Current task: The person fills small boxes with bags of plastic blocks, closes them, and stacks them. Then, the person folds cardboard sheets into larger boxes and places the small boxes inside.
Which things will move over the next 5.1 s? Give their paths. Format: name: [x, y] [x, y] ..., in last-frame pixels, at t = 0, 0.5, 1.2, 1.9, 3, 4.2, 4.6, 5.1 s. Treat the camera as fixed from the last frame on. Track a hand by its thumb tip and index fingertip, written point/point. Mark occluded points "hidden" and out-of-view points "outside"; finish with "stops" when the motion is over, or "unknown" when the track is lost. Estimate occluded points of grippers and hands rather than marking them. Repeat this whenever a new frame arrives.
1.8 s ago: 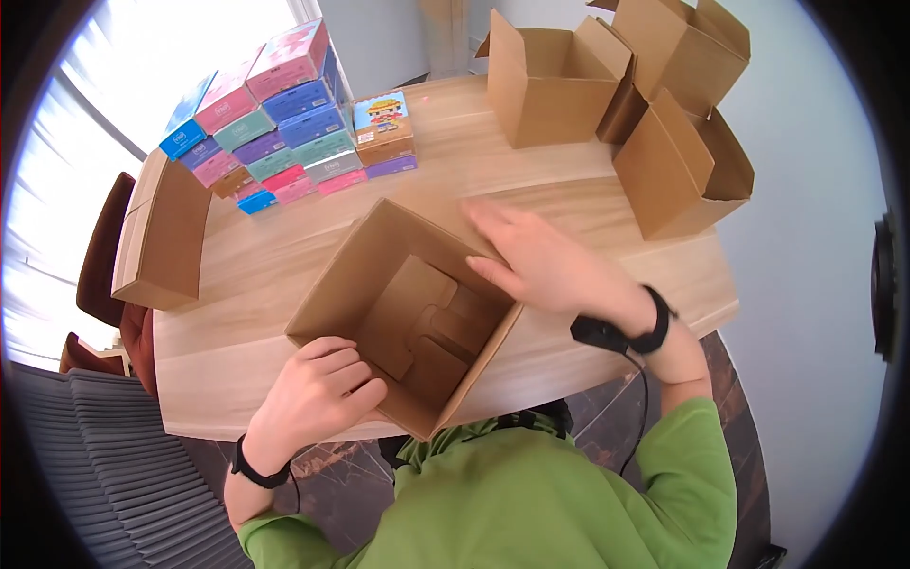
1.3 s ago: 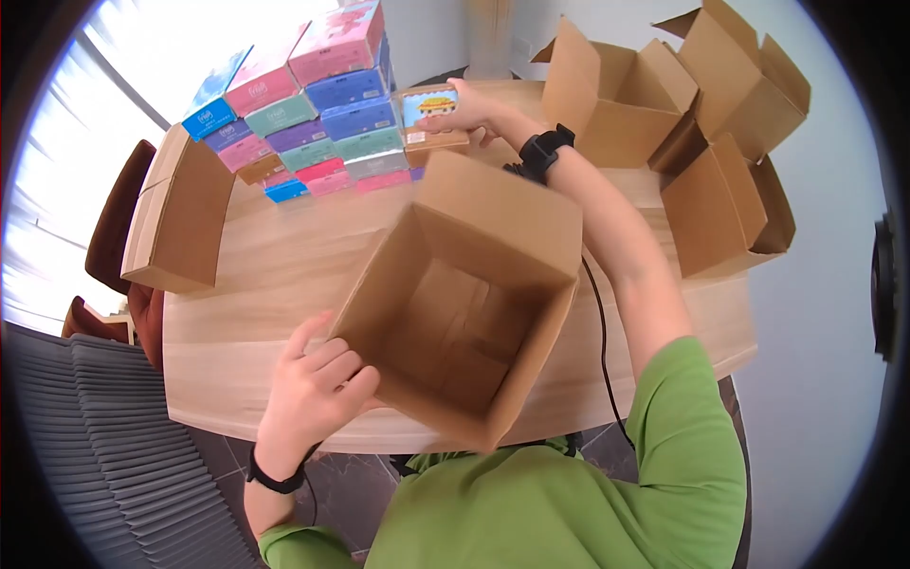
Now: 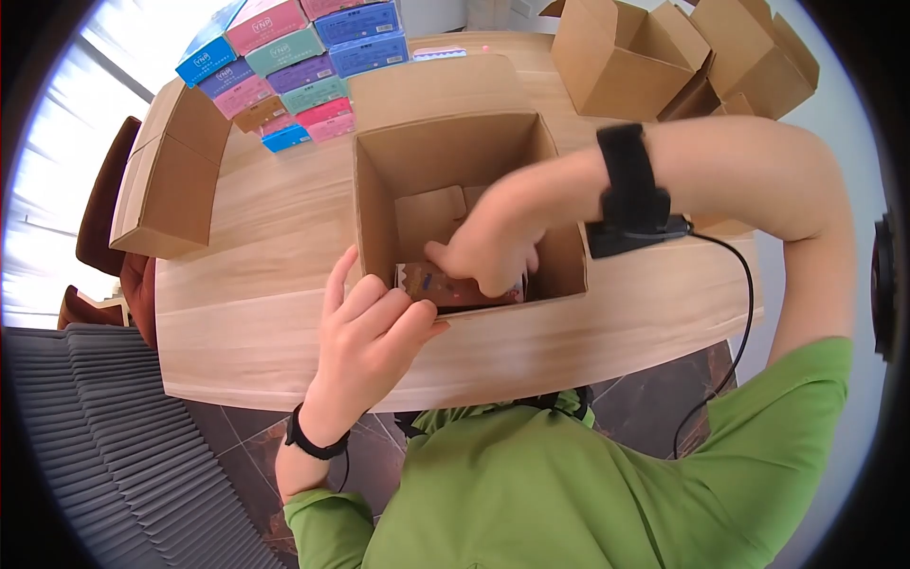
cardboard box: [462, 206] [466, 217] [457, 221] [462, 227] [456, 231] stops
small purple rabbit box: [439, 54] [439, 54] [441, 79] [489, 41] [281, 78] [272, 91] [280, 92] [295, 72]
left hand: [439, 323]/[417, 324] [437, 329]/[410, 330] [422, 327]/[414, 330] [435, 346]/[412, 298] [261, 148]/[240, 120] [233, 133]/[226, 119] [240, 140]/[231, 120] [301, 137]/[209, 99]
right hand: [491, 274]/[484, 269] outside [438, 69]/[449, 48] [523, 17]/[529, 17] outside outside/[339, 16] outside/[357, 20] outside

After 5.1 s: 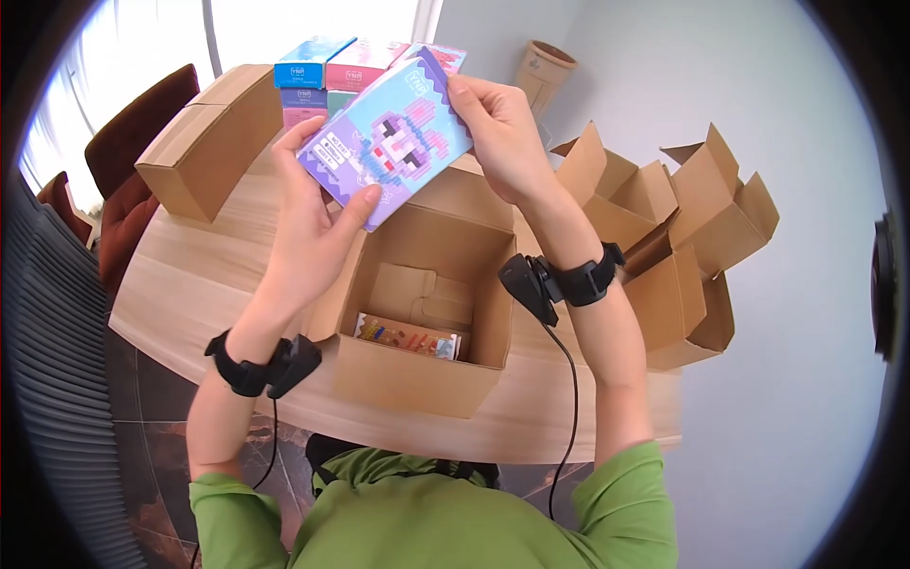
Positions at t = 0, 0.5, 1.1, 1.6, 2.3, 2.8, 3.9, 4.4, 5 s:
small purple rabbit box: [387, 139] [387, 150] [381, 165] [351, 131] [414, 306] stops
small pink cartoon box: [446, 57] [446, 57] [446, 57] [446, 57] hidden hidden [427, 73] [431, 77] [453, 184]
left hand: [373, 181]/[325, 120] [348, 193]/[321, 137] [346, 197]/[330, 147] [325, 171]/[311, 129] [374, 352]/[375, 276] [381, 358]/[376, 286] [375, 359]/[375, 289] [386, 362]/[375, 295] [385, 360]/[375, 293]
right hand: [449, 84]/[429, 102] [448, 53]/[422, 64] [420, 78]/[413, 80] [401, 120]/[401, 84] [418, 312]/[412, 276] [427, 326]/[420, 298] [422, 68]/[440, 71] [428, 72]/[441, 80] [474, 173]/[482, 158]

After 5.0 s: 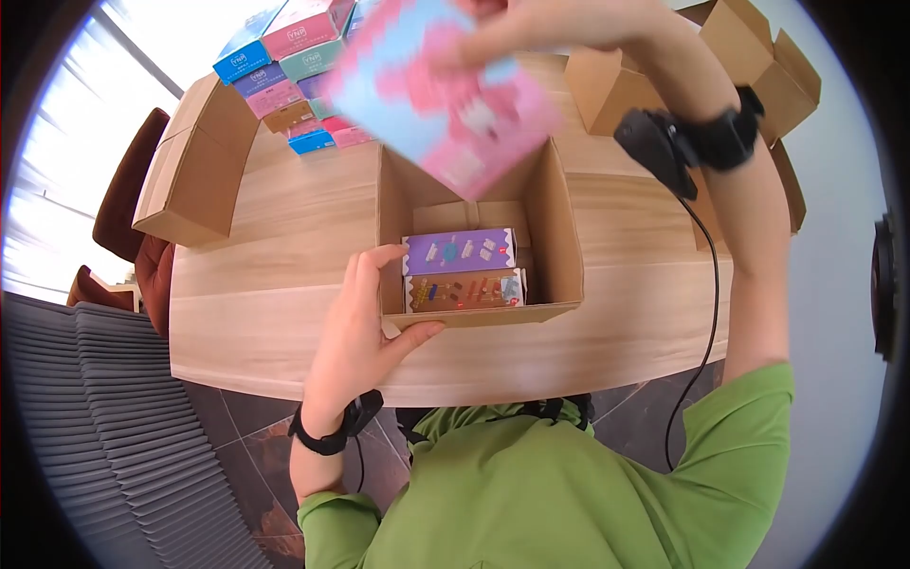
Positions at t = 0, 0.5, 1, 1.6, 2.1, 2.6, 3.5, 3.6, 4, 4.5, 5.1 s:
cardboard box: [479, 228] [482, 224] [480, 226] [464, 216] [458, 227] [456, 247] [439, 262] [387, 279] [342, 306] stops
small pink cartoon box: [438, 92] [458, 205] [451, 215] [444, 212] [444, 212] [444, 212] [444, 212] [444, 212] [444, 212] hidden hidden
small blue Doraemon box: [384, 31] [384, 31] [384, 31] [384, 31] [391, 19] [441, 232] [408, 269] [408, 269] [408, 269] hidden hidden
left hand: [436, 323]/[401, 252] [437, 325]/[402, 254] [437, 322]/[402, 251] [434, 325]/[396, 254] [431, 321]/[390, 252] [421, 328]/[389, 247] [342, 344]/[351, 331] [295, 336]/[283, 314] [280, 330]/[277, 306] [270, 318]/[265, 284] [320, 438]/[299, 315]
right hand: [459, 70]/[465, 50] [500, 221]/[472, 187] [496, 221]/[460, 199] outside outside [445, 137]/[486, 132] [479, 95]/[457, 103] [481, 113]/[438, 128] [408, 266]/[367, 206] [394, 261]/[344, 179] [414, 312]/[387, 288]

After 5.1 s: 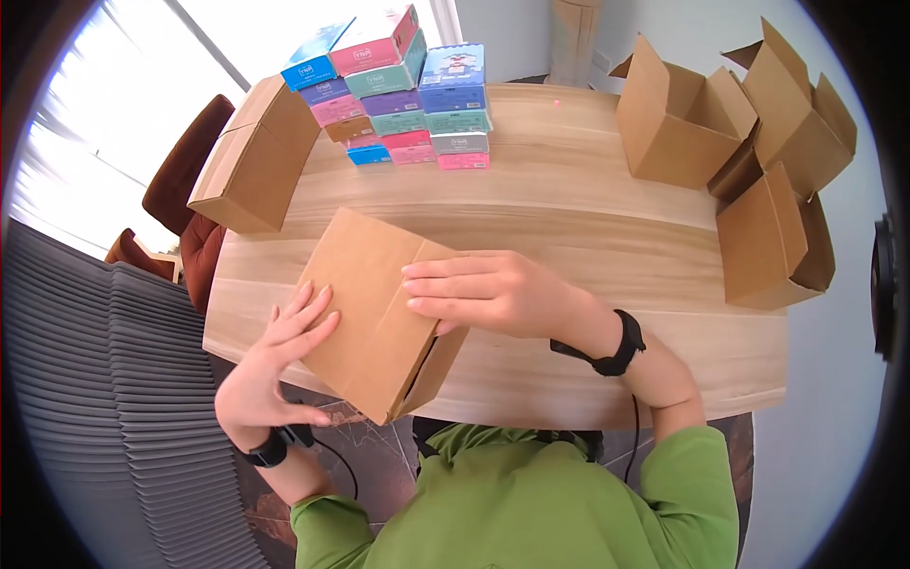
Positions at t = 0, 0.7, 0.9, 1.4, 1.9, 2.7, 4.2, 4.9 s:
cardboard box: [381, 310] [385, 309] [387, 299] [383, 261] [307, 309] [225, 253] stops
cardboard box: [680, 119] [680, 119] [680, 119] [680, 119] [680, 119] [680, 119] [506, 298] [466, 266]
left hand: [337, 425]/[338, 314] [406, 399]/[404, 310] [400, 389]/[402, 300] [395, 343]/[403, 259] [321, 358]/[311, 295] [213, 259]/[204, 233] [501, 383]/[507, 339] [455, 371]/[436, 346]
right hand: [441, 328]/[420, 304] [461, 270]/[458, 260] [460, 265]/[453, 255] [451, 226]/[453, 224] [352, 272]/[341, 266] [533, 339]/[526, 332] [564, 400]/[563, 387] [449, 64]/[497, 34]

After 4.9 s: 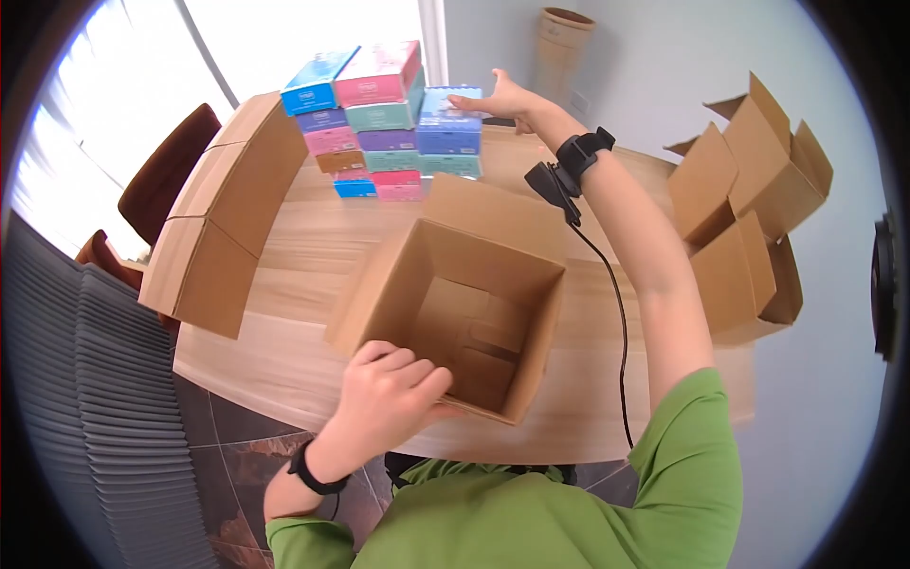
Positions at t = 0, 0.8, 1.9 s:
cardboard box: [462, 313] [463, 308] [476, 365]
small blue Doraemon box: [451, 119] [497, 85] [425, 297]
left hand: [447, 412]/[430, 389] [413, 386]/[384, 364] [399, 335]/[382, 232]
right hand: [449, 106]/[495, 79] [513, 67]/[521, 57] [425, 199]/[388, 179]

